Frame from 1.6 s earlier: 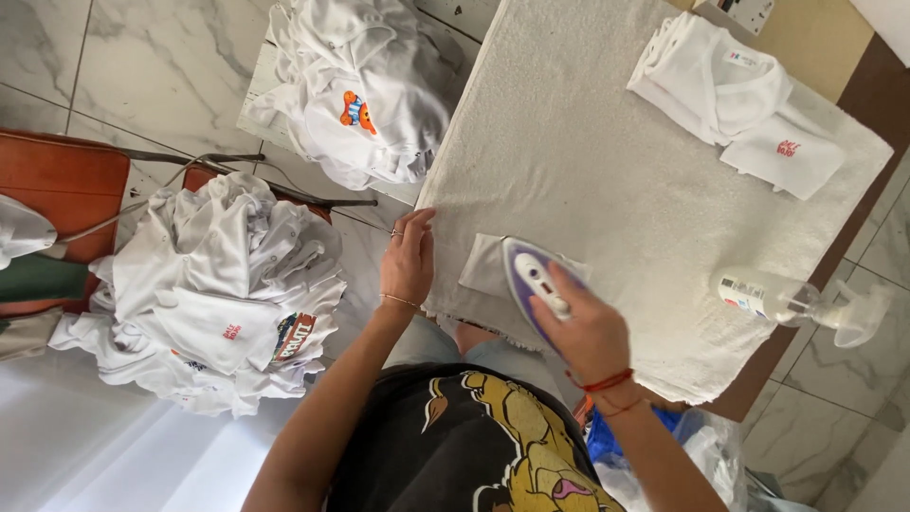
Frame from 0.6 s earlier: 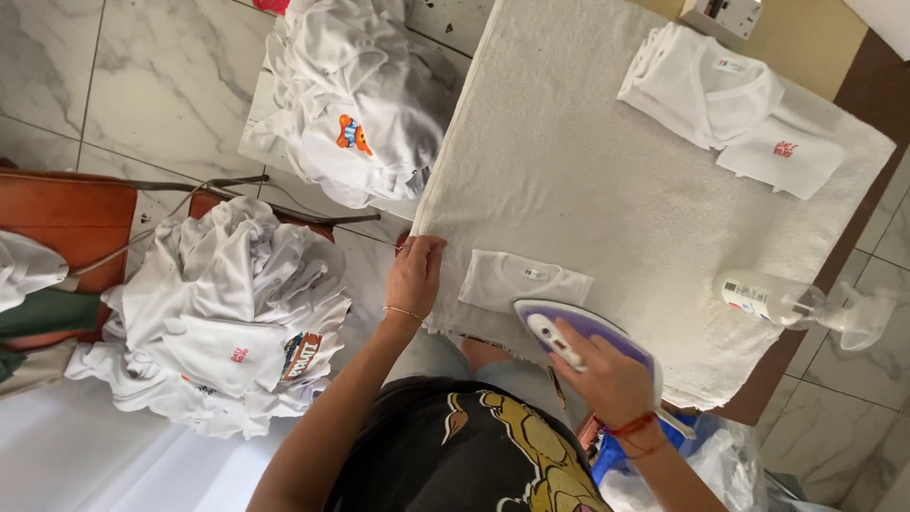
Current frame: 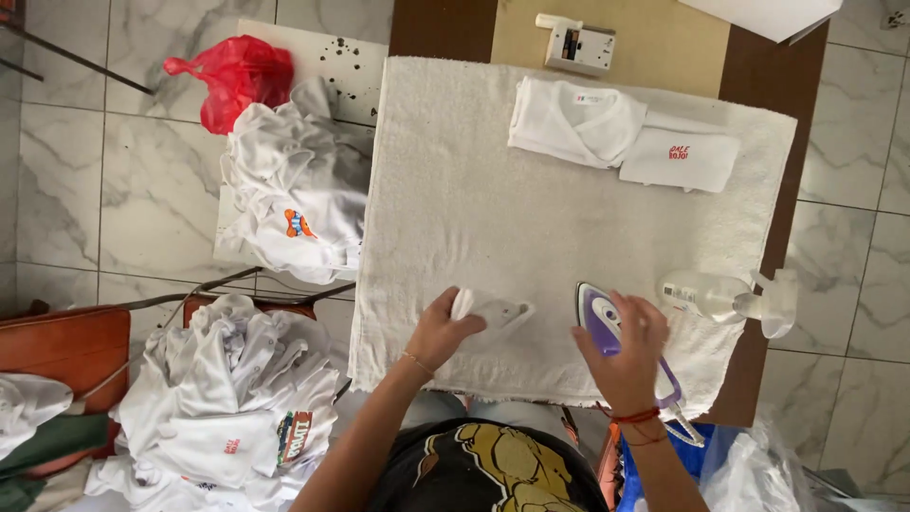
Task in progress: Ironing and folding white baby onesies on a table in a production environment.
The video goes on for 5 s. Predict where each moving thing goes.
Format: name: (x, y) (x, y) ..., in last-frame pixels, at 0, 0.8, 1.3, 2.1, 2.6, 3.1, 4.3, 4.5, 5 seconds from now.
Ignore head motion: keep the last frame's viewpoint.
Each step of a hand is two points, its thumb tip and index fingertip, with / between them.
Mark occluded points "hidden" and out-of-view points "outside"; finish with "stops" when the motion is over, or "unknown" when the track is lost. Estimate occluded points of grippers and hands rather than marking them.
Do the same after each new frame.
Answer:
folded white onesie: (491, 313) (575, 118) stops
white onesie with bear print: hidden hidden (299, 201) (382, 333) (537, 347) (546, 306) (476, 319) (501, 317) (502, 395)
left hand: (487, 326)/(476, 314) (383, 209)/(379, 195) (301, 215)/(293, 230) (334, 320)/(418, 330) (372, 245)/(393, 256) (281, 214)/(300, 169) (461, 250)/(448, 249) (449, 308)/(481, 292) (389, 347)/(383, 327)
right hand: (572, 328)/(608, 296) (613, 169)/(643, 145) (365, 312)/(364, 296) (387, 383)/(402, 317) (655, 314)/(647, 372) (905, 298)/(857, 292) (492, 299)/(497, 289) (447, 326)/(482, 291) (544, 431)/(532, 403)

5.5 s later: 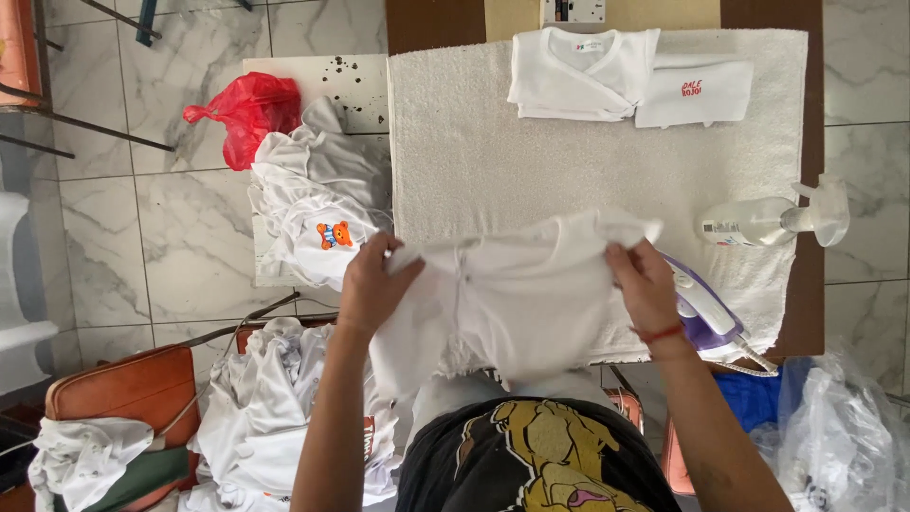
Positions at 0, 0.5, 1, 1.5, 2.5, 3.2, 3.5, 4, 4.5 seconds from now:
purple and white iron: (697, 306) (697, 306) (697, 306) (697, 306) (647, 290) (553, 231) (530, 254) (502, 235) (553, 234)
white onesie with bear print: (512, 299) (501, 237) (498, 244) (498, 248) (509, 258) (491, 246) stops
left hand: (417, 267)/(400, 250) (477, 305)/(477, 285) (486, 325)/(489, 341) (494, 280)/(484, 270) (569, 186)/(562, 176) (577, 174)/(580, 173) (505, 194)/(481, 174) (485, 186)/(470, 175) (472, 196)/(470, 172)
right hand: (613, 249)/(613, 236) (561, 292)/(564, 269) (568, 285)/(567, 271) (573, 291)/(576, 286) (657, 273)/(675, 264) (561, 212)/(583, 201) (536, 240)/(560, 229) (514, 220)/(539, 217) (556, 220)/(576, 201)

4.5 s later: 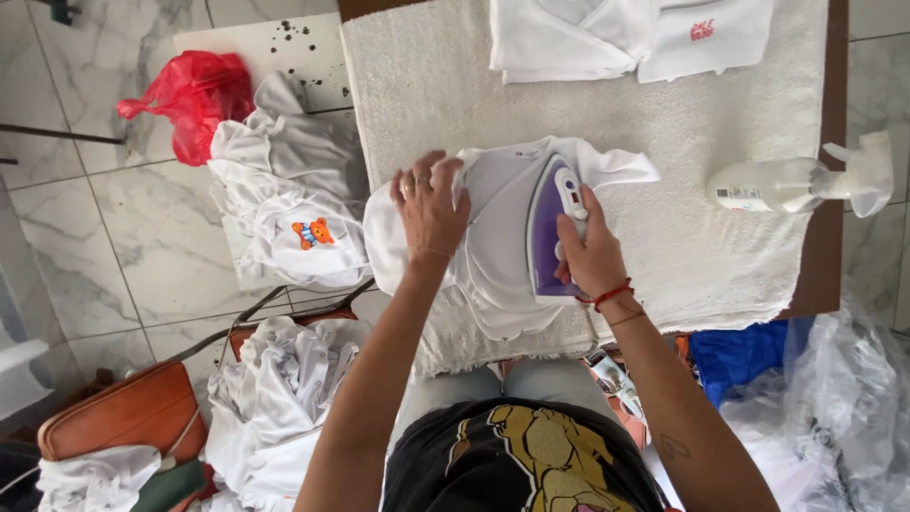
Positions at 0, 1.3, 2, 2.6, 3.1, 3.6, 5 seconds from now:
purple and white iron: (557, 230) (538, 258) (533, 257) (621, 275) (704, 284) (721, 292) (721, 292)
white onesie with bear print: (491, 232) (491, 232) (491, 232) (491, 232) (489, 239) (482, 250) (532, 224)
left hand: (460, 191)/(455, 165) (472, 317)/(464, 322) (519, 338)/(517, 337) (437, 298)/(422, 298) (378, 275)/(380, 281) (410, 339)/(391, 307) (474, 296)/(455, 281)
right hand: (561, 219)/(581, 190) (529, 267)/(508, 237) (532, 284)/(501, 267) (609, 279)/(600, 241) (698, 266)/(732, 226) (507, 150)/(497, 154) (572, 321)/(596, 316)

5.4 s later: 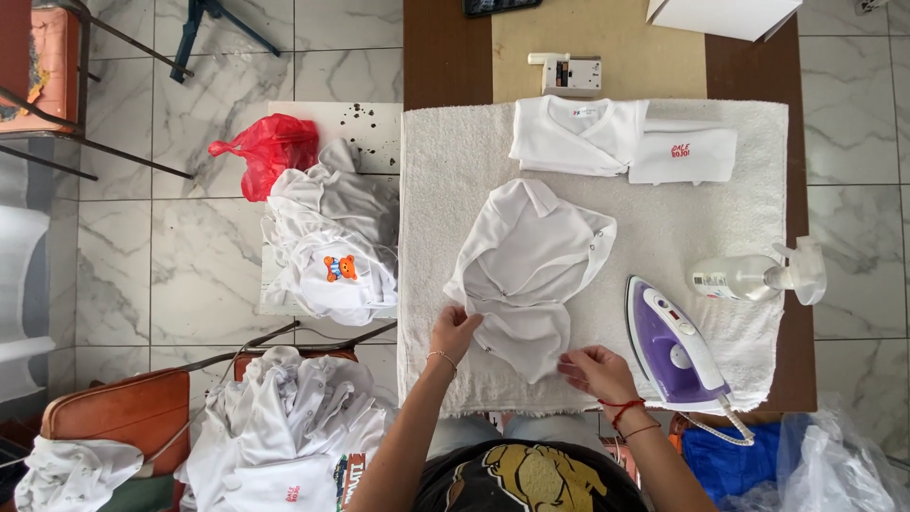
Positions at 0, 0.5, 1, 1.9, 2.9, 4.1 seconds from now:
white onesie with bear print: (529, 277) (545, 251) (495, 258) (488, 271) stops
clear spray bottle: (756, 276) (756, 276) (756, 276) (756, 276) (642, 382) (808, 309)
left hand: (483, 318)/(469, 322) (475, 220)/(482, 231) (447, 316)/(445, 329) (503, 348)/(505, 335) (509, 375)/(508, 376) (478, 396)/(472, 403)
right hand: (566, 352)/(570, 358) (591, 297)/(583, 279) (597, 336)/(592, 324) (746, 296)/(854, 300) (624, 405)/(623, 386) (855, 281)/(878, 279)

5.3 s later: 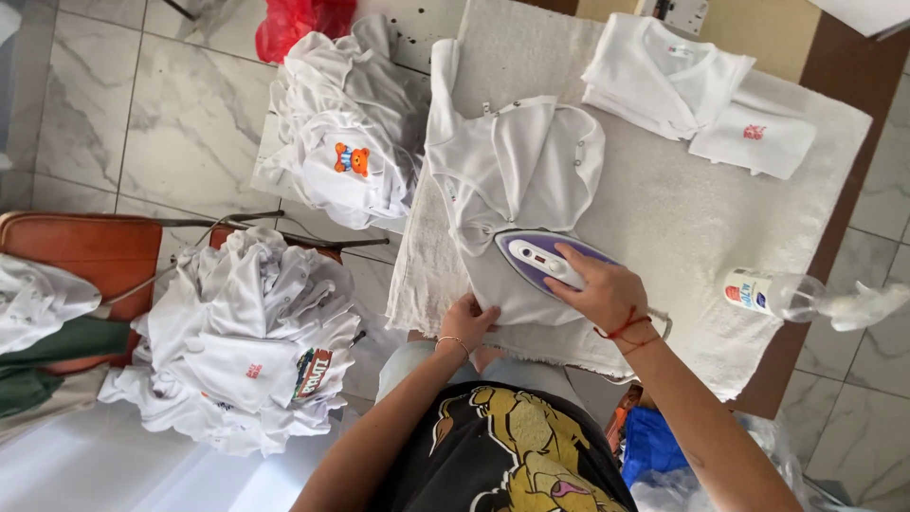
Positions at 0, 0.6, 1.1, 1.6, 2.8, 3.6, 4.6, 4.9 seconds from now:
purple and white iron: (562, 267) (526, 306) (554, 269) (559, 270) (562, 287) (574, 283) (547, 284) (520, 271)
left hand: (500, 309)/(488, 313) (443, 321)/(434, 324) (494, 322)/(488, 315) (508, 324)/(500, 325) (464, 224)/(451, 229) (443, 237)/(433, 236) (441, 224)/(437, 229) (451, 265)/(435, 262)
right hand: (551, 283)/(556, 247) (518, 328)/(514, 289) (548, 279)/(556, 244) (550, 281)/(559, 244) (553, 297)/(565, 261) (563, 292)/(579, 256) (536, 295)/(546, 257) (513, 282)/(519, 245)

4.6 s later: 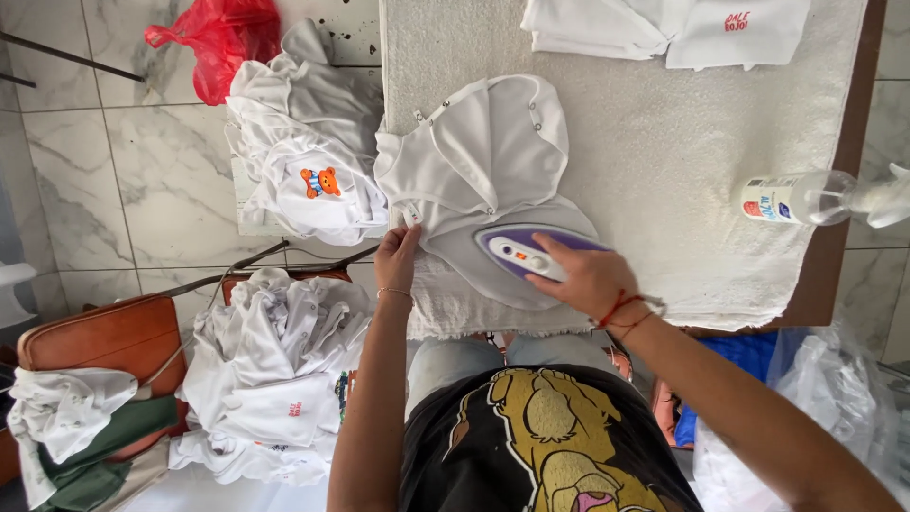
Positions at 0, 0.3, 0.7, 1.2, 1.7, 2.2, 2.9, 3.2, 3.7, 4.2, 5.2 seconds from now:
purple and white iron: (543, 259) (513, 254) (540, 254) (529, 243) (521, 244) (523, 246) (522, 284) (532, 267) (539, 283) (476, 275) (476, 272)
left hand: (418, 228)/(417, 233) (438, 269)/(423, 269) (514, 302)/(498, 296) (555, 316)/(541, 305) (568, 294)/(555, 297) (579, 298)/(569, 308) (496, 331)/(495, 323) (494, 303)/(472, 287) (492, 306)/(484, 310) (441, 309)/(438, 311) (439, 298)/(437, 295)
right hand: (531, 278)/(530, 236) (503, 272)/(498, 233) (539, 280)/(525, 240) (522, 264)/(521, 226) (518, 268)/(516, 234) (521, 271)/(518, 237) (512, 307)/(521, 269) (525, 287)/(530, 253) (530, 308)/(533, 270) (466, 295)/(480, 261) (464, 284)/(483, 256)

